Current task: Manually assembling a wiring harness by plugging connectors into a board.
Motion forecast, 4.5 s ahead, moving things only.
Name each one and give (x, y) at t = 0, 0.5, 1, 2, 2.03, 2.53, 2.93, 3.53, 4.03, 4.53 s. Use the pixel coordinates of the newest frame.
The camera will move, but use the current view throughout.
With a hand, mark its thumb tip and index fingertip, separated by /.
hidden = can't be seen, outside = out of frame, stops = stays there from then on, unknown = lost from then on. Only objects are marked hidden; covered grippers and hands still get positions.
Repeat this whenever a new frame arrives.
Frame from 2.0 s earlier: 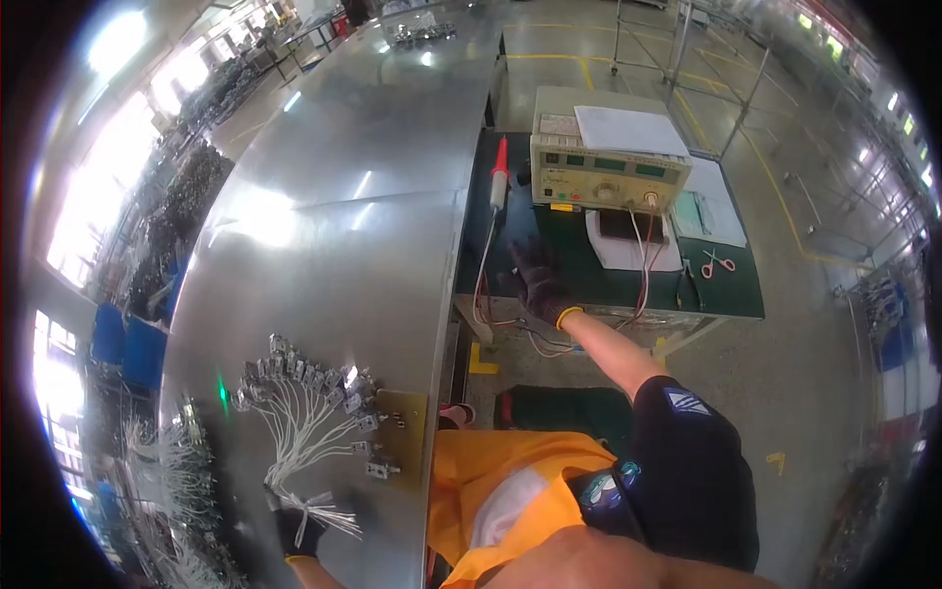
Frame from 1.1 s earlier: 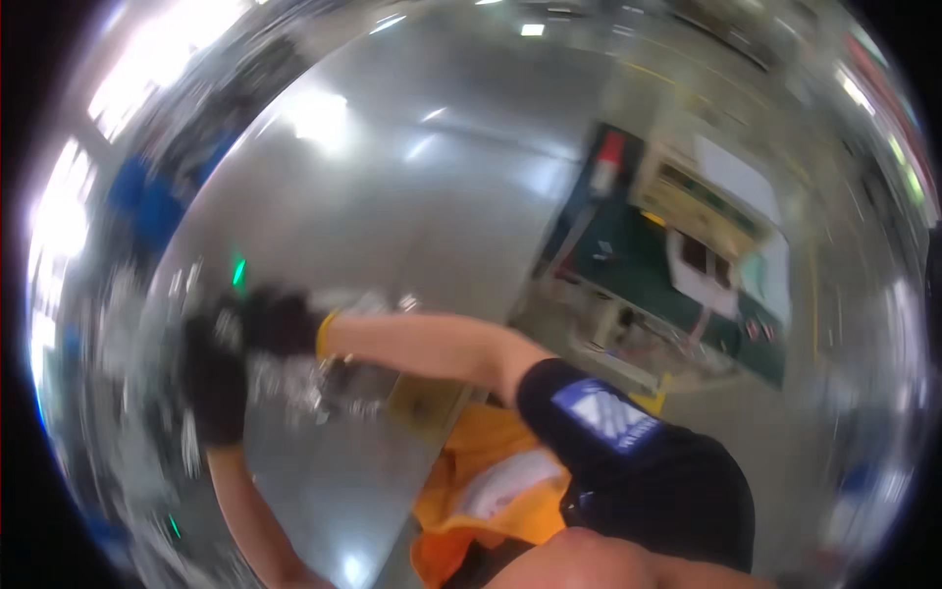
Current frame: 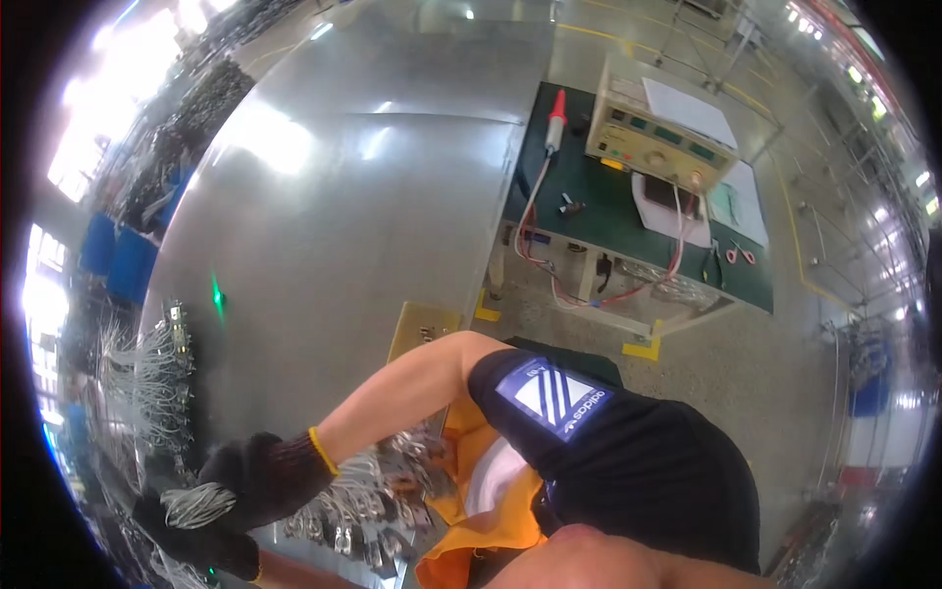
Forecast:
bundle of white wires with metal connectors: (331, 493) (427, 86) hidden hidden hidden hidden hidden hidden hidden hidden
tied bundle of white wires with metal connectors: hidden hidden hidden (291, 436) (292, 430) (283, 404) (320, 486) (320, 512) (264, 466) (320, 456)
bundle of white wires with metal connectors: hidden hidden outside (322, 560) (325, 568) outside outside stops
left hand: (163, 489)/(139, 473) (292, 428)/(259, 404) outside (251, 576)/(238, 554) (245, 586)/(235, 564) outside (333, 488)/(313, 474) (380, 485)/(371, 471) (331, 391)/(305, 375) (353, 375)/(347, 368)
right hand: (222, 519)/(223, 496) (427, 46)/(441, 17) (479, 133)/(479, 118) (210, 386)/(205, 396) (215, 361)/(207, 373) (192, 329)/(191, 342) (204, 463)/(211, 473) (192, 493)/(221, 511) (275, 441)/(284, 438) (398, 273)/(371, 240)

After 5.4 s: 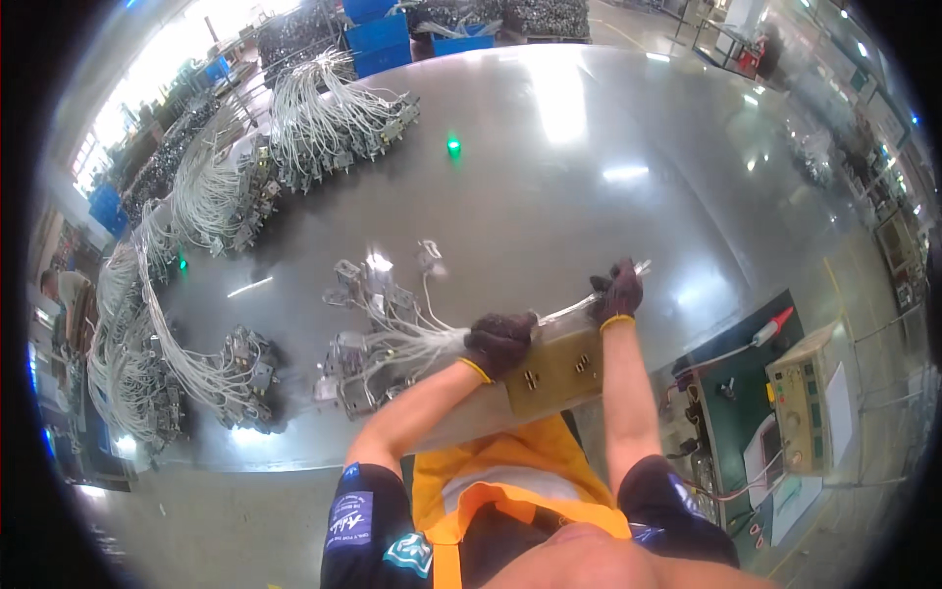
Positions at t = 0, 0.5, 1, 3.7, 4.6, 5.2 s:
tied bundle of white wires with metal connectors: (419, 336) (399, 339) (407, 338) (432, 301) (431, 301) (427, 293)
small yellow-handled screwdriver: (770, 392) (770, 392) (770, 392) hidden hidden (510, 375)
left hand: (533, 334)/(526, 328) (542, 345)/(534, 340) (525, 299)/(500, 280) (510, 364)/(488, 335) (525, 376)/(516, 338) (472, 368)/(476, 345)
right hand: (624, 260)/(615, 264) (445, 275)/(446, 267) (520, 286)/(512, 276) (642, 387)/(642, 365) (522, 375)/(528, 370) (501, 374)/(513, 338)

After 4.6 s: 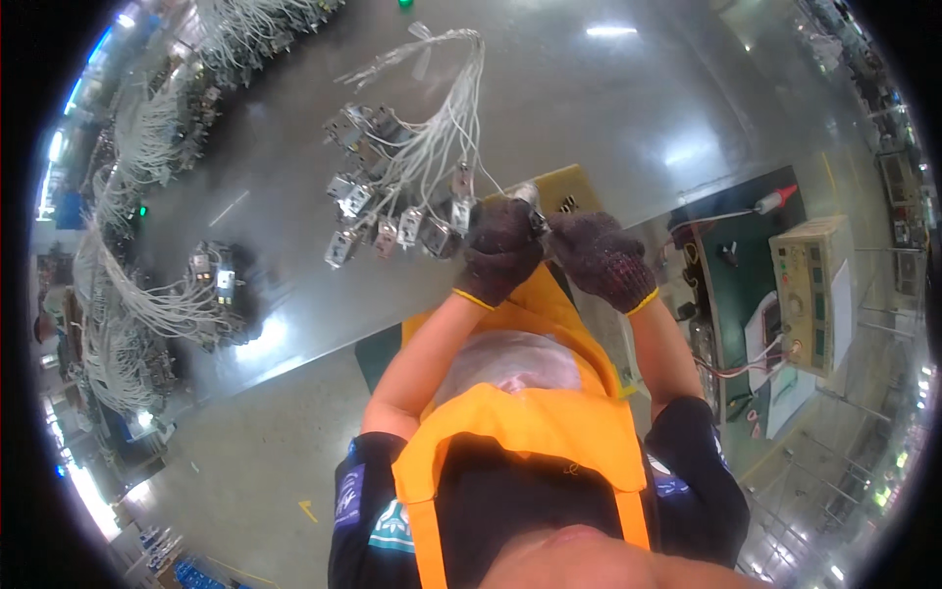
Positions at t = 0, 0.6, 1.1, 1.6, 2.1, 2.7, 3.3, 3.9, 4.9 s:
tied bundle of white wires with metal connectors: (419, 155) (414, 142) (427, 153) (418, 154) (422, 150) (419, 156) (420, 153) (441, 173) (440, 183)
yellow board with plug pins: (556, 199) (556, 199) (556, 199) (545, 219) (558, 204) (558, 204) (531, 222) (545, 217) (555, 205)
small yellow-handled screwdriver: hidden (563, 249) (613, 260) (632, 201) hidden hidden (593, 221) (625, 194) hidden
left hand: (544, 235)/(531, 189) (480, 230)/(483, 200) (526, 257)/(523, 209) (495, 224)/(483, 201) (529, 222)/(515, 189) (540, 227)/(530, 193) (483, 206)/(488, 174) (515, 221)/(491, 187) (539, 224)/(524, 189)
right hand: (545, 234)/(549, 228) (518, 234)/(529, 188) (555, 260)/(550, 231) (583, 206)/(573, 181) (543, 236)/(538, 219) (550, 248)/(547, 240) (560, 228)/(553, 202) (604, 205)/(591, 190) (549, 238)/(555, 234)

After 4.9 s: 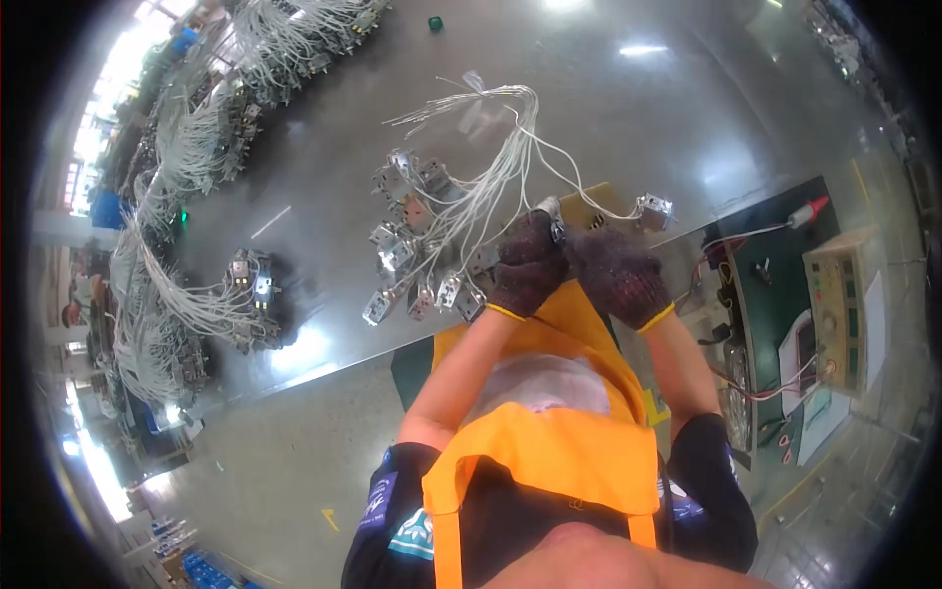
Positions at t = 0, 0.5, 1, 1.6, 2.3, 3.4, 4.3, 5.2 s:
tied bundle of white wires with metal connectors: (471, 199) (471, 192) (466, 179) (474, 168) (475, 160) (464, 165) (460, 153) (462, 166)
yellow board with plug pins: (586, 214) (586, 214) (586, 214) (553, 242) (594, 209) (556, 236) (567, 235) (579, 214)
small yellow-handled screwdriver: hidden hidden (531, 235) (605, 205) hidden (568, 238) (612, 198) hidden
left hand: (569, 240)/(553, 205) (506, 326)/(518, 294) (502, 277)/(477, 239) (527, 250)/(522, 209) (569, 248)/(550, 215) (421, 271)/(439, 241) (509, 237)/(501, 209) (563, 243)/(544, 208)
right hand: (577, 253)/(584, 249) (494, 241)/(492, 216) (512, 250)/(512, 224) (590, 204)/(588, 179) (573, 254)/(569, 241) (543, 260)/(537, 228) (598, 202)/(591, 181) (574, 256)/(564, 235)

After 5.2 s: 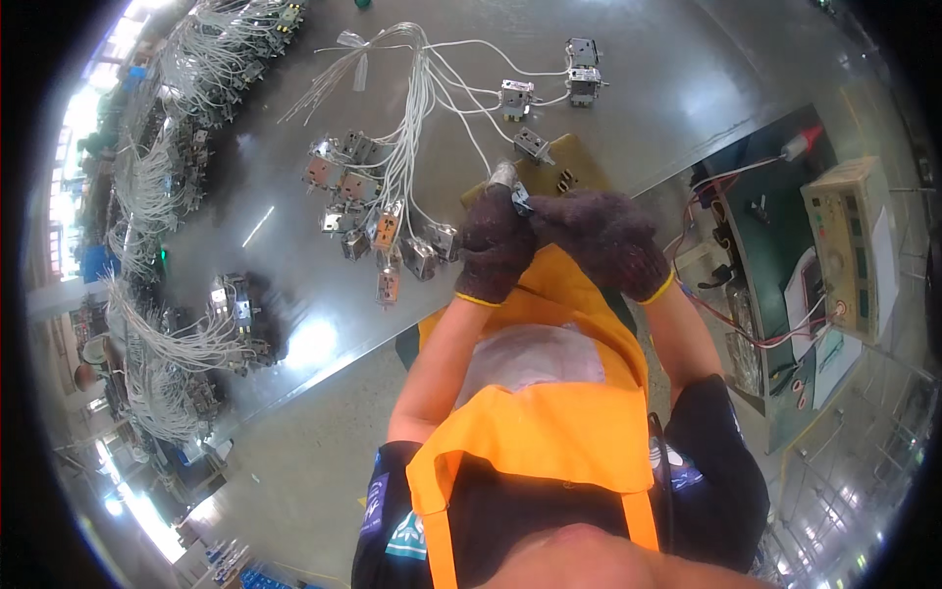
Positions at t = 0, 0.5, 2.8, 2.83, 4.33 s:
tied bundle of white wires with metal connectors: (412, 147) (415, 141) (416, 150) (418, 148) (437, 128)
yellow board with plug pins: (542, 180) (542, 180) (542, 180) (542, 180) (531, 207)
left hand: (535, 209)/(508, 174) (540, 210)/(517, 170) (539, 214)/(508, 172) (543, 216)/(513, 175) (485, 220)/(478, 185)
right hand: (543, 226)/(529, 205) (547, 217)/(545, 208) (545, 219)/(536, 197) (542, 220)/(534, 199) (559, 165)/(558, 139)

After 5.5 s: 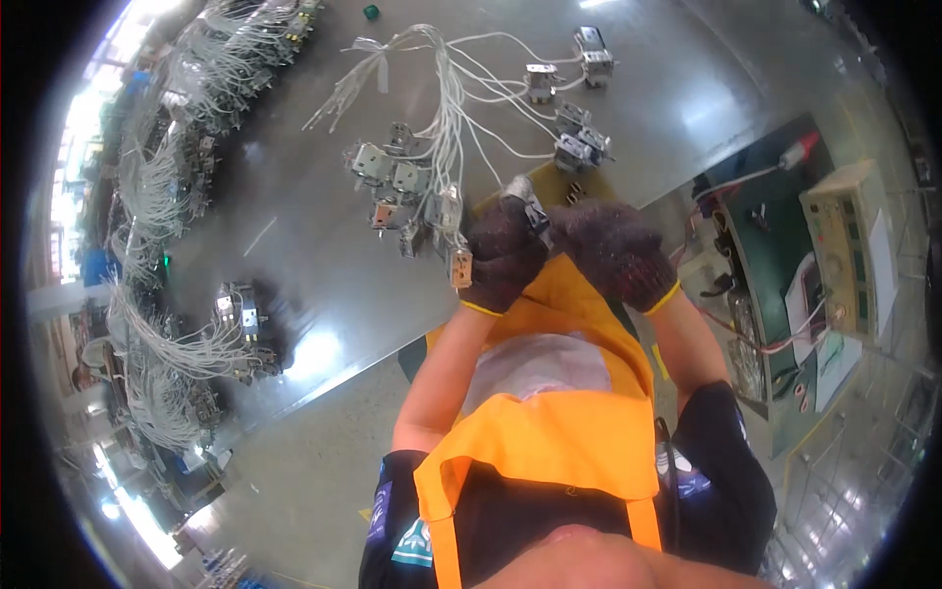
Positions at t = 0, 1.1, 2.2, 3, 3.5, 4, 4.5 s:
tied bundle of white wires with metal connectors: (449, 140) (458, 116) (457, 128) (458, 100) (459, 118) (463, 144) (467, 142)
yellow board with plug pins: (562, 194) (539, 204) (567, 202) (567, 202) (556, 207) (552, 206) (565, 195)
small yellow-handled screwdriver: hidden (567, 199) hidden (515, 279) (609, 170) (585, 201) hidden
left hand: (546, 232)/(531, 198) (524, 243)/(518, 209) (553, 219)/(539, 192) (480, 201)/(476, 148) (538, 214)/(510, 176) (552, 222)/(520, 188) (554, 232)/(534, 185)
right hand: (562, 238)/(556, 228) (555, 202)/(550, 172) (556, 238)/(559, 230) (516, 298)/(497, 273) (592, 169)/(592, 149) (592, 207)/(576, 189) (559, 235)/(554, 220)

